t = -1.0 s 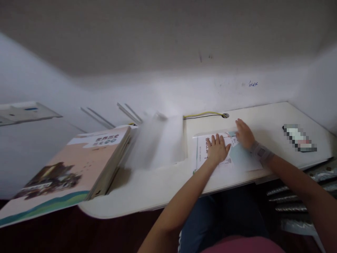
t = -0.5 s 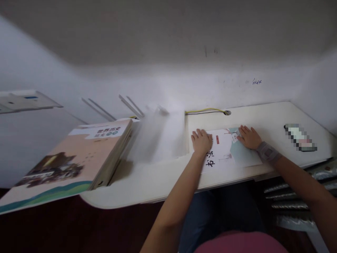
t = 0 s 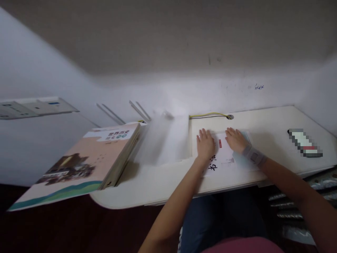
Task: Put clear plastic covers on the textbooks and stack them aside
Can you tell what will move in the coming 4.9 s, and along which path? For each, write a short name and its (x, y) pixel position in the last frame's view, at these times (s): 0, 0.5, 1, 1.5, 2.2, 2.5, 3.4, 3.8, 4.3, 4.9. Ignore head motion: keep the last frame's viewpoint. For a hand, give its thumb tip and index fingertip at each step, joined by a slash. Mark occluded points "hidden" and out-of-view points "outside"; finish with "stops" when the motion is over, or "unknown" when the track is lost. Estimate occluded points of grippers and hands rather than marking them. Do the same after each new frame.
white and teal calligraphy book in clear cover: (229, 151) (228, 151) (228, 149) (227, 148) (228, 151) (229, 149) (230, 151) (230, 149) (259, 116) (265, 117)
left hand: (211, 138)/(207, 131) (208, 139)/(201, 134) (204, 133)/(198, 123) (203, 132)/(203, 130) (204, 134)/(201, 130) (222, 137)/(222, 133) (204, 133)/(202, 136) (204, 156)/(201, 152) (244, 120)/(241, 116) (250, 115)/(247, 114)
right hand: (227, 137)/(225, 132) (228, 139)/(227, 132) (228, 137)/(227, 130) (237, 132)/(234, 129) (245, 129)/(248, 128) (225, 140)/(223, 134) (243, 136)/(243, 129) (245, 135)/(246, 127) (250, 157)/(248, 144) (248, 157)/(246, 146)

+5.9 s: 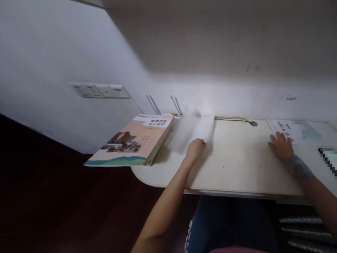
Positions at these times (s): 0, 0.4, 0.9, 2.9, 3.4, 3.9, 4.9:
clear plastic book cover: (192, 132) (238, 122) (238, 148) (238, 156) stops
pink history textbook: (134, 139) (134, 139) (134, 139) (209, 107) (231, 154) (212, 152) (220, 150)
left hand: (206, 144)/(206, 146) (234, 127)/(235, 128) (197, 161)/(197, 155) (183, 136)/(184, 128) (211, 153)/(213, 156) (192, 156)/(191, 152) (223, 176)/(224, 154)
right hand: (270, 141)/(271, 136) (248, 146)/(254, 133) (285, 176)/(275, 167) (260, 175)/(258, 165) (264, 173)/(262, 164) (263, 173)/(261, 163) (237, 179)/(233, 168)

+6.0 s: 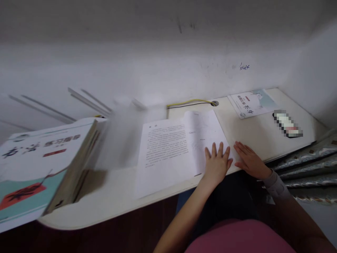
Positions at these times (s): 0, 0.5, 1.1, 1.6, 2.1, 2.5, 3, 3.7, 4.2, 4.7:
pink history textbook: hidden (191, 149) (192, 148) (192, 148) (193, 149) (194, 148) (195, 149) (194, 150) (196, 150) (201, 149)
right hand: (235, 164)/(233, 146) (234, 164)/(234, 145) (240, 157)/(239, 145) (241, 156)/(240, 145) (244, 154)/(246, 140) (244, 154)/(247, 140) (244, 155)/(244, 142) (217, 168)/(216, 154) (218, 168)/(219, 153) (220, 166)/(221, 152)

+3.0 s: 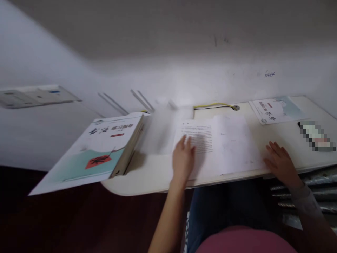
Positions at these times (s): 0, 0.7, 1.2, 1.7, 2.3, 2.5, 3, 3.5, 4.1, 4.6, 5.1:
pink history textbook: (216, 147) (215, 147) (217, 148) (221, 147) (218, 146) (219, 147) (221, 148) (220, 147) (220, 146) (223, 145) (224, 145)
left hand: (193, 148)/(191, 139) (170, 154)/(170, 159) (168, 153)/(168, 158) (181, 157)/(180, 147) (182, 157)/(176, 147) (182, 156)/(175, 147) (184, 156)/(178, 148) (198, 155)/(189, 143) (184, 154)/(176, 147) stops
right hand: (263, 160)/(263, 146) (235, 168)/(235, 155) (235, 168)/(237, 154) (238, 166)/(240, 154) (225, 170)/(229, 152) (226, 170)/(230, 153) (228, 169)/(232, 153) (222, 160)/(225, 145) (223, 160)/(228, 144) (225, 158)/(232, 143) (227, 159)/(234, 143)

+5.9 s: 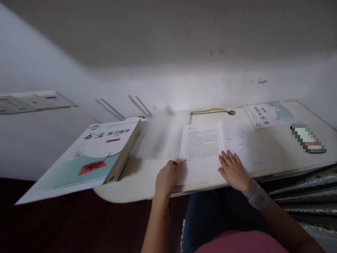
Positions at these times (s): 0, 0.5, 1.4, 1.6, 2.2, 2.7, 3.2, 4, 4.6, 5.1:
pink history textbook: (221, 150) (225, 145) (239, 148) (238, 149) (240, 145) (231, 148) (229, 149) stops
left hand: (181, 162)/(179, 167) (223, 129)/(216, 136) (225, 161)/(220, 152) (225, 161)/(220, 152) (211, 161)/(210, 150) (194, 161)/(186, 151) (196, 163)/(190, 152) (197, 169)/(197, 154) (199, 168)/(201, 160) (199, 168)/(201, 161)
right hand: (220, 169)/(218, 157) (237, 146)/(229, 138) (260, 146)/(258, 141) (259, 146)/(257, 142) (220, 163)/(217, 150) (203, 168)/(201, 154) (203, 173)/(198, 162) (205, 160)/(203, 149) (199, 140)/(196, 132) (198, 137)/(195, 129)

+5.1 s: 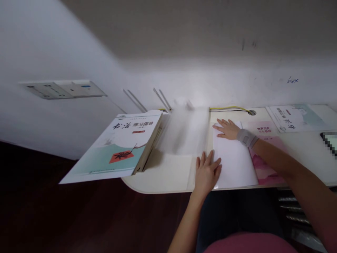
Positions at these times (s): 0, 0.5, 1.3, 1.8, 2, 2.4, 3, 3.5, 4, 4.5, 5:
clear plastic book cover: (239, 150) (239, 150) (239, 150) (239, 150) (239, 150) (239, 150) (239, 150) (239, 150) (239, 150) (242, 152) (257, 144)
pink history textbook: (250, 153) (250, 152) (247, 152) (246, 153) (246, 153) (245, 153) (243, 153) (242, 153) (242, 153) (242, 153) (253, 145)
left hand: (219, 167)/(220, 160) (217, 166)/(220, 160) (241, 182)/(248, 170) (240, 184)/(244, 170) (243, 187)/(233, 164) (243, 178)/(230, 162) (243, 181)/(230, 162) (245, 184)/(232, 164) (203, 165)/(197, 153) (190, 161)/(184, 152) (237, 141)/(227, 125)
right hand: (217, 135)/(214, 126) (222, 135)/(218, 127) (241, 156)/(238, 138) (239, 161)/(234, 144) (238, 162)/(233, 145) (237, 149)/(236, 135) (233, 158)/(232, 140) (233, 158)/(233, 140) (229, 169)/(230, 152) (223, 193)/(225, 169) (245, 180)/(242, 163)

